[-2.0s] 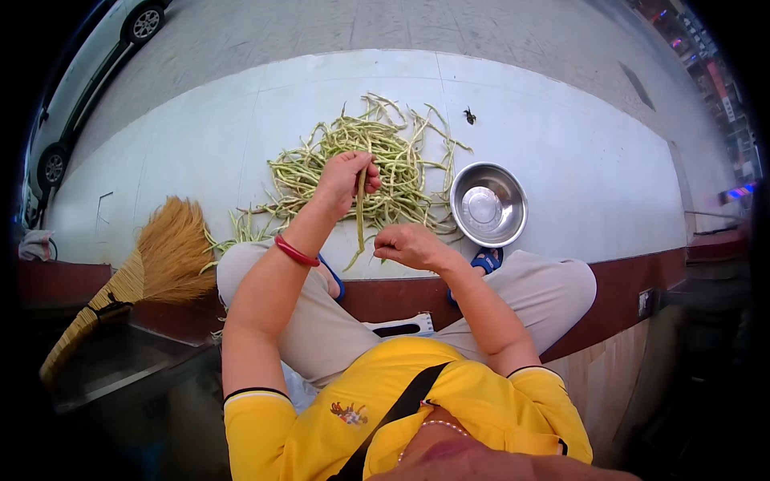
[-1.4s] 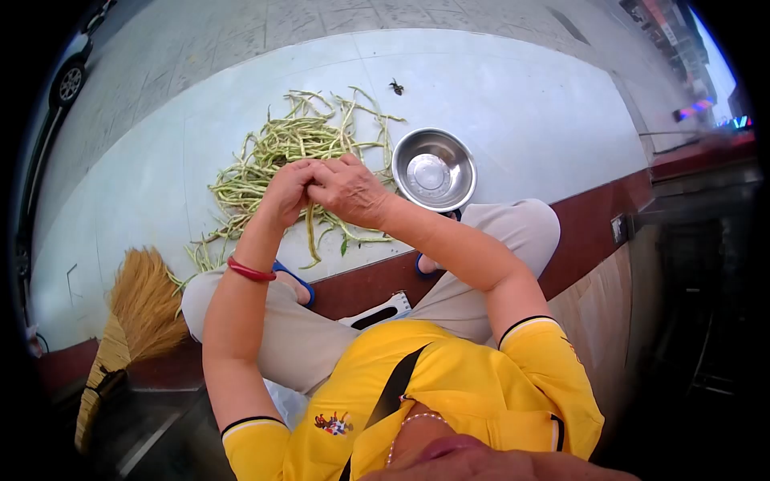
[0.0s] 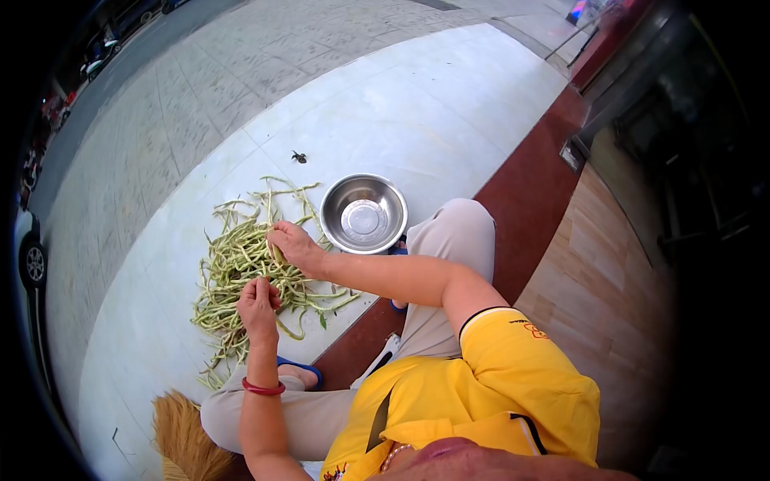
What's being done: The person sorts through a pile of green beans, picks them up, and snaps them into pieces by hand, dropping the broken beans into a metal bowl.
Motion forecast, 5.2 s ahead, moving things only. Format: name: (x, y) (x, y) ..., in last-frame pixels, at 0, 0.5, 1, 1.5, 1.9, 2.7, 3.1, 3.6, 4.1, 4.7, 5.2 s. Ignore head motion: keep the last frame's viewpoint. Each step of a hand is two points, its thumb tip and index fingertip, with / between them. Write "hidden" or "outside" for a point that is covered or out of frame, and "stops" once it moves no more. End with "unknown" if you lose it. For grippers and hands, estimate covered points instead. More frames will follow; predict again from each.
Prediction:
long green bean: (282, 325) (295, 325) (297, 334) (276, 331) (303, 332) (282, 294) (284, 295) (292, 339) (294, 338) (289, 336) (288, 303)
bunch of short green bean pieces: hidden hidden hidden hidden hidden hidden hidden (296, 240) (285, 292) (298, 320) hidden
left hand: (261, 278)/(268, 279) (263, 287)/(273, 291) (267, 291)/(275, 296) (239, 300)/(247, 300) (270, 295)/(278, 291) (286, 300)/(284, 297) (289, 298)/(287, 293) (269, 293)/(277, 295) (269, 295)/(278, 297) (259, 300)/(269, 298) (286, 304)/(290, 305)
right hand: (269, 236)/(269, 241) (275, 295)/(275, 285) (277, 297)/(280, 290) (318, 328)/(317, 321) (290, 311)/(290, 306) (293, 282)/(294, 278) (289, 296)/(286, 289) (277, 225)/(277, 226) (277, 302)/(278, 297) (300, 317)/(293, 319) (297, 304)/(295, 298)

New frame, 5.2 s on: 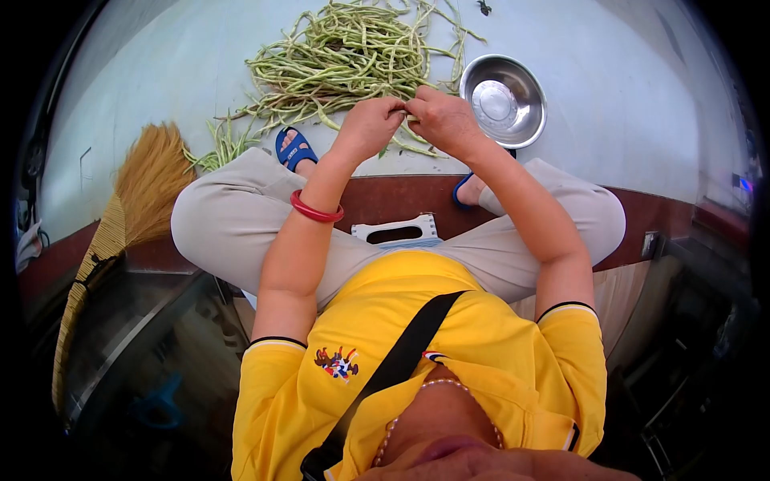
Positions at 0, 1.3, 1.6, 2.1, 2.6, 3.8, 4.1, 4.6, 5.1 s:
long green bean: (403, 112) (379, 137) (379, 124) (379, 139) (365, 129) (396, 136) (399, 133) (396, 127) (371, 101)
bunch of short green bean pieces: hidden (417, 124) (431, 94) (413, 121) (401, 141) (470, 97) (509, 112) (500, 116) (500, 116)
left hand: (402, 111)/(402, 115) (383, 91)/(394, 96) (387, 89)/(399, 96) (392, 95)/(402, 106) (371, 86)/(384, 92) (407, 109)/(415, 115) (409, 108)/(416, 113) (402, 101)/(412, 109) (358, 75)/(362, 71)
right hand: (412, 121)/(415, 114) (401, 128)/(404, 128) (411, 98)/(411, 89) (406, 122)/(404, 113) (397, 141)/(394, 134) (474, 78)/(472, 82) (520, 91)/(513, 95) (416, 94)/(417, 97) (382, 162)/(386, 158)

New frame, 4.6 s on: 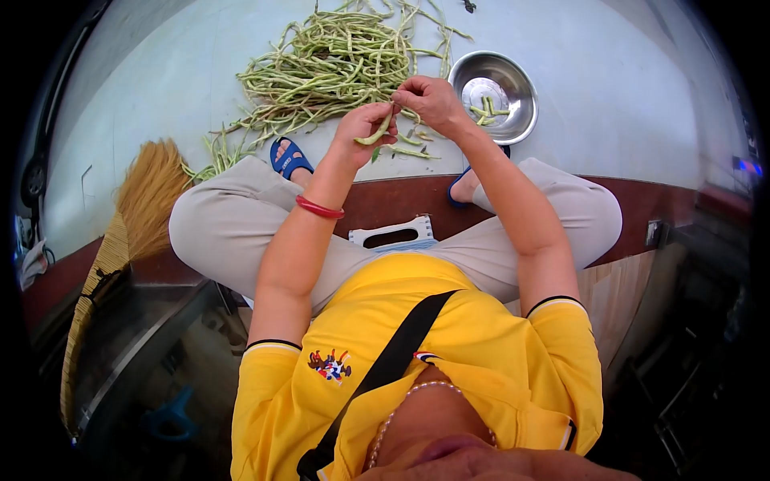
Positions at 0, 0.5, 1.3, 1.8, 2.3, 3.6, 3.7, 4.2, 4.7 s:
long green bean: (379, 131) (353, 107) (383, 104) (384, 107) (326, 104) (375, 116) (376, 118) (383, 129) (383, 123)
left hand: (384, 104)/(395, 111) (338, 82)/(343, 79) (379, 109)/(375, 102) (384, 113)/(381, 111) (316, 82)/(321, 82) (377, 122)/(372, 117) (379, 122)/(373, 122) (379, 116)/(377, 119) (383, 110)/(385, 115)
right hand: (395, 96)/(397, 99) (368, 166)/(373, 162) (392, 112)/(392, 116) (386, 110)/(392, 114) (379, 133)/(377, 136) (384, 120)/(384, 117) (382, 122)/(381, 119) (380, 117)/(379, 125) (429, 80)/(425, 79)

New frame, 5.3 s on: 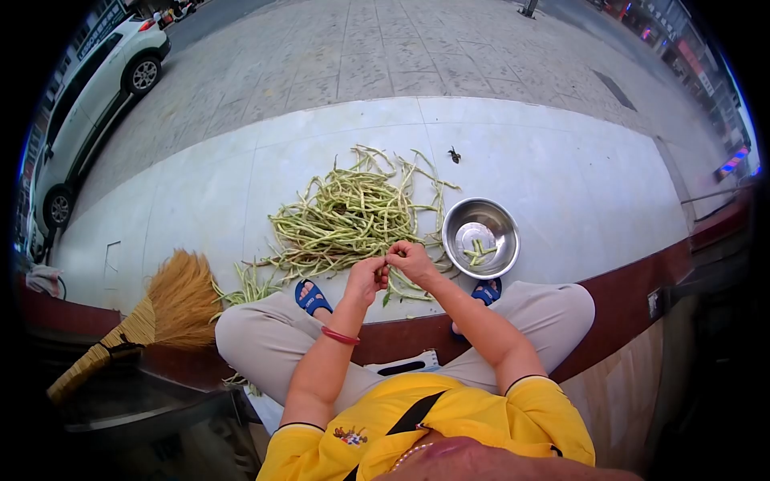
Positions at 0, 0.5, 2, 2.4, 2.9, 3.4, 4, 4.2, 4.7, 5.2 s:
long green bean: (384, 260) (362, 264) hidden hidden hidden hidden hidden hidden hidden hidden
long green bean: hidden hidden (407, 293) (404, 294) (387, 238) (392, 239) (397, 259) (399, 264) (384, 269) (381, 287)
left hand: (382, 258)/(384, 265) (357, 249)/(360, 253) (352, 244)/(354, 246) (357, 249)/(358, 250) (377, 250)/(379, 238) (387, 246)/(390, 241) (396, 263)/(397, 259) (395, 268)/(396, 266) (390, 255)/(396, 259) (380, 253)/(383, 256)
right hand: (388, 258)/(388, 258) (373, 299)/(376, 296) (419, 275)/(419, 275) (420, 294)/(419, 294) (405, 234)/(405, 243) (417, 230)/(405, 239) (404, 263)/(411, 264) (401, 269)/(410, 274) (397, 260)/(407, 264) (394, 275)/(402, 274)

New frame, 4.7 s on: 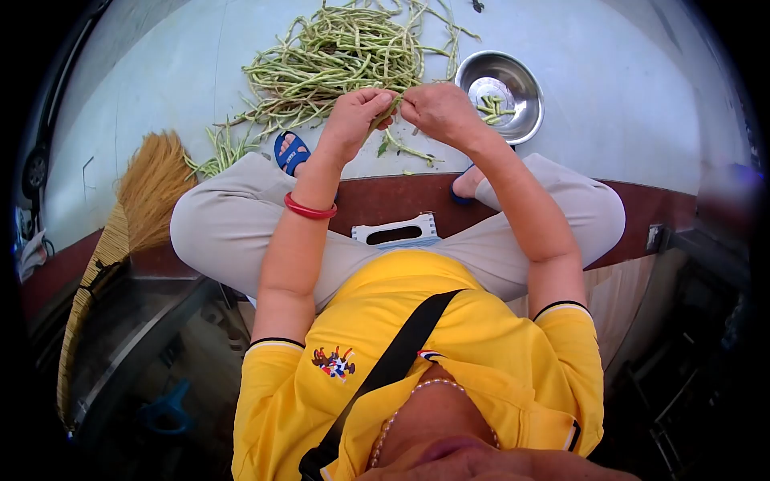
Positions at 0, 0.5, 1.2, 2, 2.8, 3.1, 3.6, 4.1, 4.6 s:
long green bean: (383, 115) (377, 141) (370, 145) (385, 86) (382, 107) (396, 99) (395, 132) (364, 114) (389, 117)
left hand: (392, 98)/(400, 104) (378, 95)/(381, 99) (375, 88)/(383, 92) (363, 89)/(368, 103) (377, 94)/(381, 94) (372, 104)/(380, 106) (383, 125)/(384, 125) (365, 105)/(367, 116) (379, 114)/(380, 125)
right hand: (402, 105)/(415, 112) (395, 125)/(407, 124) (395, 117)/(387, 115) (496, 50)/(490, 47) (389, 139)/(397, 138) (400, 118)/(407, 125) (402, 124)/(400, 141) (460, 82)/(460, 89) (409, 117)/(409, 134)

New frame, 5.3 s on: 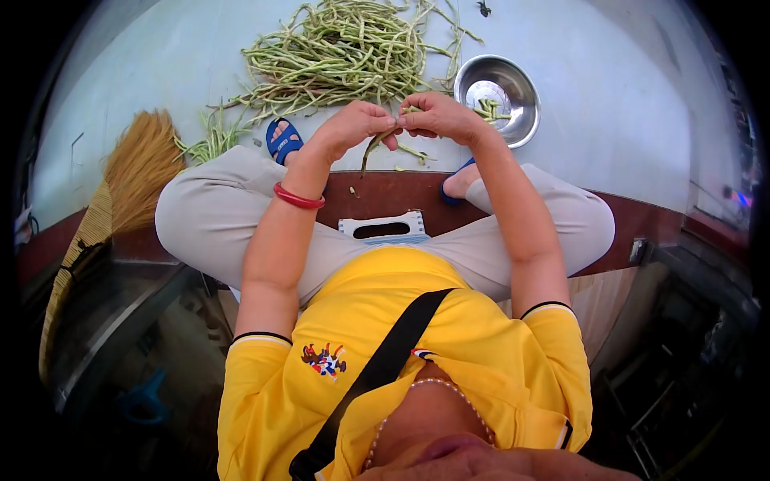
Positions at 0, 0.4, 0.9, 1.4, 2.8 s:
long green bean: (375, 141) (380, 133) (384, 135) (378, 133) (408, 133)
left hand: (394, 120)/(399, 130) (385, 121)/(392, 134) (388, 129)/(394, 137) (376, 120)/(374, 126) (406, 135)/(403, 126)
right hand: (400, 119)/(404, 124) (412, 110)/(411, 114) (412, 112)/(411, 115) (382, 139)/(386, 133) (407, 122)/(403, 129)

